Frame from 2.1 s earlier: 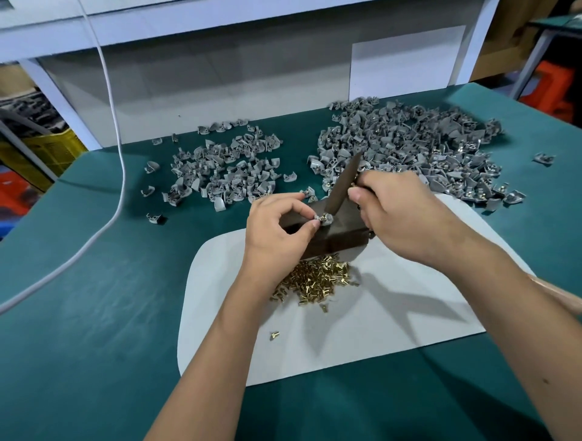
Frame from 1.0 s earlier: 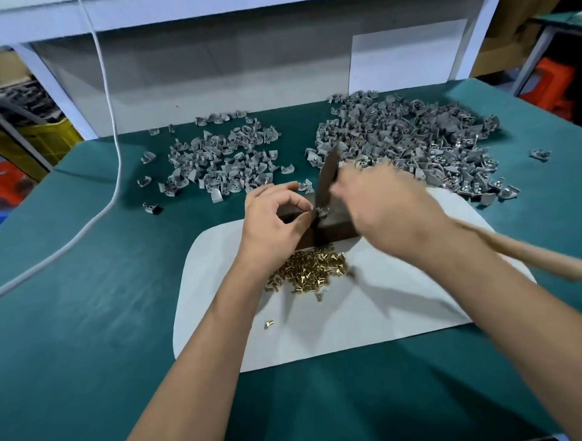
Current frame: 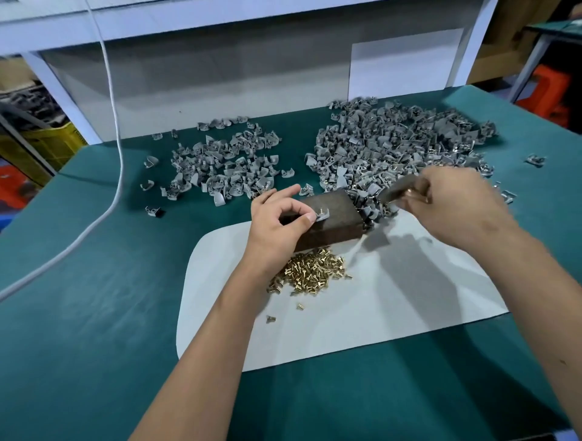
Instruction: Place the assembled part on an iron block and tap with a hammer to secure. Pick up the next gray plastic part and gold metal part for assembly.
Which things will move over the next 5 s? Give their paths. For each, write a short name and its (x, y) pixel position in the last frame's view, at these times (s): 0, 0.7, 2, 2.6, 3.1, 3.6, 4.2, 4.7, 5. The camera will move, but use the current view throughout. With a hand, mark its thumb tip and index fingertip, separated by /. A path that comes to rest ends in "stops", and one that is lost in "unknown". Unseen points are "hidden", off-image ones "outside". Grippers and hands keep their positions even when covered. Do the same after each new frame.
hammer with wooden handle: (400, 189) hidden hidden (414, 227) stops
small gray plastic part: (322, 215) (332, 196) hidden hidden hidden hidden hidden hidden hidden
small gray plastic part: hidden hidden (239, 189) (253, 184) (309, 195) (310, 199) (315, 204) (312, 195) (317, 195)
small gold rivet: hidden hidden hidden hidden (321, 193) (317, 202) (320, 208) (316, 203) hidden
left hand: (310, 217)/(315, 218) (289, 194)/(298, 199) (248, 200)/(238, 183) (255, 192)/(250, 184) (311, 209)/(305, 189) (312, 211)/(308, 190) (319, 219)/(312, 200) (312, 204)/(308, 189) (322, 210)/(312, 190)
right hand: (400, 198)/(395, 205) (327, 199)/(324, 189) (247, 212)/(242, 207) (265, 293)/(264, 295) (328, 195)/(317, 186) (321, 202)/(328, 186) (329, 207)/(326, 199) (326, 197)/(324, 193) (329, 192)/(328, 191)

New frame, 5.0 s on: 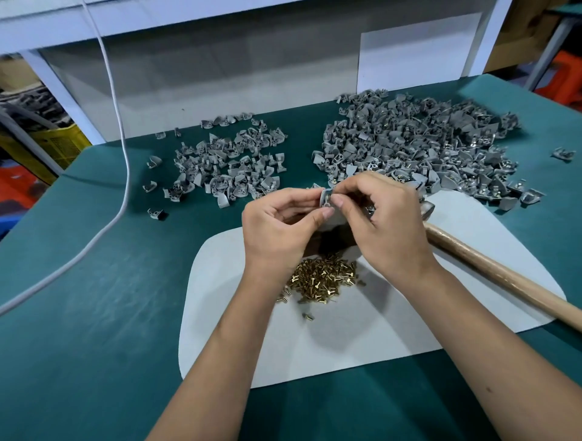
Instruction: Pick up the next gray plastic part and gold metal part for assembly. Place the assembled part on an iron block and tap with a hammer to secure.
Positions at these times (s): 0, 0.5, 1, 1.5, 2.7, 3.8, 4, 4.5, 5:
hammer with wooden handle: (434, 234) (434, 234) (434, 234) (426, 201) (340, 153) (339, 185) (382, 167) (411, 232) (416, 230)
small gray plastic part: (326, 197) (328, 203) (325, 203) (325, 214) (324, 214) (324, 215) (323, 214) (326, 216) (367, 181)
left hand: (330, 213)/(320, 192) (336, 218)/(329, 201) (330, 214)/(322, 190) (318, 216)/(320, 206) (312, 218)/(314, 217) (315, 219)/(317, 216) (314, 216)/(316, 217) (315, 215)/(320, 217) (255, 187)/(270, 197)
right hand: (339, 194)/(337, 193) (342, 201)/(339, 200) (349, 192)/(344, 194) (436, 210)/(459, 225) (346, 157)/(353, 170) (341, 186)/(357, 199) (381, 173)/(397, 189) (413, 208)/(429, 216) (353, 188)/(357, 175)

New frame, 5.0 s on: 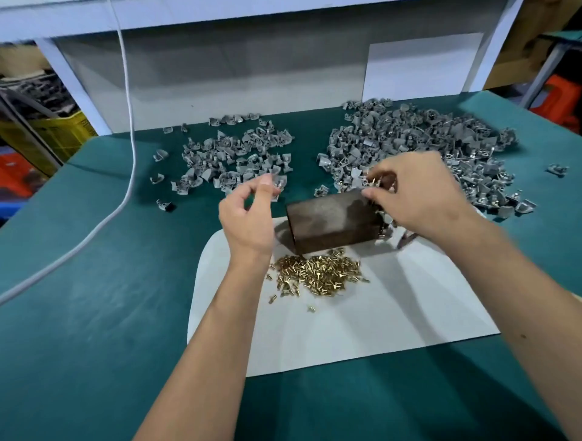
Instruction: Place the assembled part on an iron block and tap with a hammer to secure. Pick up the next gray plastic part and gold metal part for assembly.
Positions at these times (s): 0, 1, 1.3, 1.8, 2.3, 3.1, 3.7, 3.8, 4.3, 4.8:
small gray plastic part: hidden (258, 192) (250, 182) (250, 186) (259, 185) (325, 194) (328, 202) (330, 203) (335, 200) (339, 208)
small gold rivet: hidden hidden hidden hidden (269, 297) (342, 214) (339, 201) (337, 202) (339, 201) hidden
left hand: (267, 184)/(281, 193) (245, 192)/(246, 186) (254, 190)/(251, 182) (250, 196)/(251, 183) (260, 192)/(257, 180) (318, 198)/(322, 179) (320, 203)/(326, 191) (323, 203)/(330, 188) (330, 200)/(333, 191) (336, 210)/(337, 201)
right hand: (361, 189)/(365, 178) (270, 190)/(253, 190) (264, 214)/(252, 182) (269, 291)/(263, 290) (278, 279)/(271, 286) (350, 213)/(333, 211) (347, 199)/(350, 179) (346, 198)/(348, 179) (344, 199)/(349, 190) (351, 211)/(356, 206)

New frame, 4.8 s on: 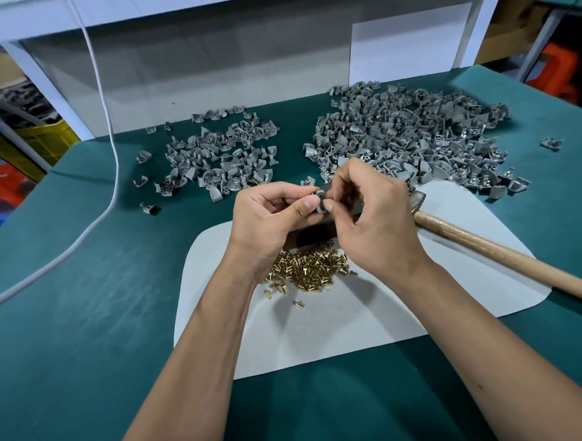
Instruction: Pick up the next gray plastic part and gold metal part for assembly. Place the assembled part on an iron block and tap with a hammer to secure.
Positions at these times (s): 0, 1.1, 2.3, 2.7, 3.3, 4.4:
hammer with wooden handle: (422, 219) (422, 219) (422, 219) (407, 214) (333, 171) (330, 136)
small gray plastic part: (321, 201) (325, 188) (323, 201) (318, 206) stops
left hand: (318, 203)/(318, 193) (321, 204)/(318, 181) (320, 208)/(323, 180) (308, 205)/(313, 200) (309, 209)/(309, 207) (310, 209)/(311, 206)
right hand: (335, 202)/(339, 197) (338, 186)/(335, 184) (334, 197)/(329, 197) (416, 214)/(438, 213) (342, 172)/(349, 192) (333, 150)/(341, 161)

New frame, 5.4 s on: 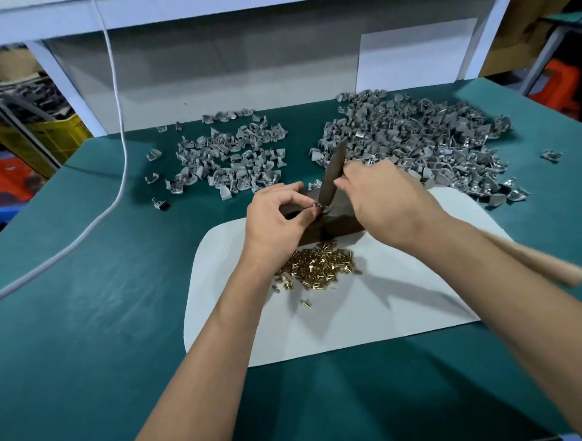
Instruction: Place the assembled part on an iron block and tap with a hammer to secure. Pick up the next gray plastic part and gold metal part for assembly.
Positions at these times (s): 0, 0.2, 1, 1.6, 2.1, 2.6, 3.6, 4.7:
hammer with wooden handle: (333, 174) (348, 171) (416, 211) stops
small gray plastic part: hidden hidden hidden hidden hidden hidden (276, 188) (322, 191)
left hand: (317, 210)/(317, 206) (317, 209)/(317, 205) (311, 207)/(317, 207) (258, 217)/(281, 190) (246, 200)/(261, 178) (281, 183)/(276, 180) (285, 188)/(280, 182) (322, 207)/(320, 183)
right hand: (336, 176)/(348, 186) (351, 171)/(356, 176) (322, 216)/(318, 203) (290, 268)/(295, 257) (289, 264)/(292, 262) (307, 227)/(299, 228) (334, 204)/(326, 191) (335, 194)/(330, 191)

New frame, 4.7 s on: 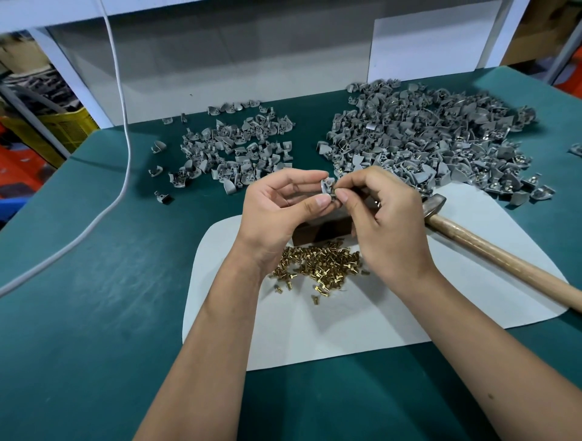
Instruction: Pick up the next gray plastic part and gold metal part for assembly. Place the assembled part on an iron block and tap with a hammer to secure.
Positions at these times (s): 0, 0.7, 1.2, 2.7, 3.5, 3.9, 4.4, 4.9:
hammer with wooden handle: (433, 212) (433, 212) (433, 212) (433, 212) (433, 212) (433, 212) (400, 142) (340, 163)
small gray plastic part: (327, 186) (331, 190) (335, 193) (335, 186) (333, 189) (327, 191) (325, 199) (327, 201)
left hand: (328, 204)/(326, 179) (333, 208)/(327, 186) (335, 212)/(330, 189) (337, 201)/(331, 185) (337, 204)/(336, 185) (320, 194)/(330, 187) (315, 200)/(319, 195) (317, 200)/(321, 198)
right hand: (342, 190)/(337, 187) (344, 192)/(341, 190) (350, 196)/(345, 196) (349, 187)/(345, 186) (342, 184)/(336, 186) (431, 227)/(450, 220) (406, 153)/(408, 180) (344, 163)/(351, 178)

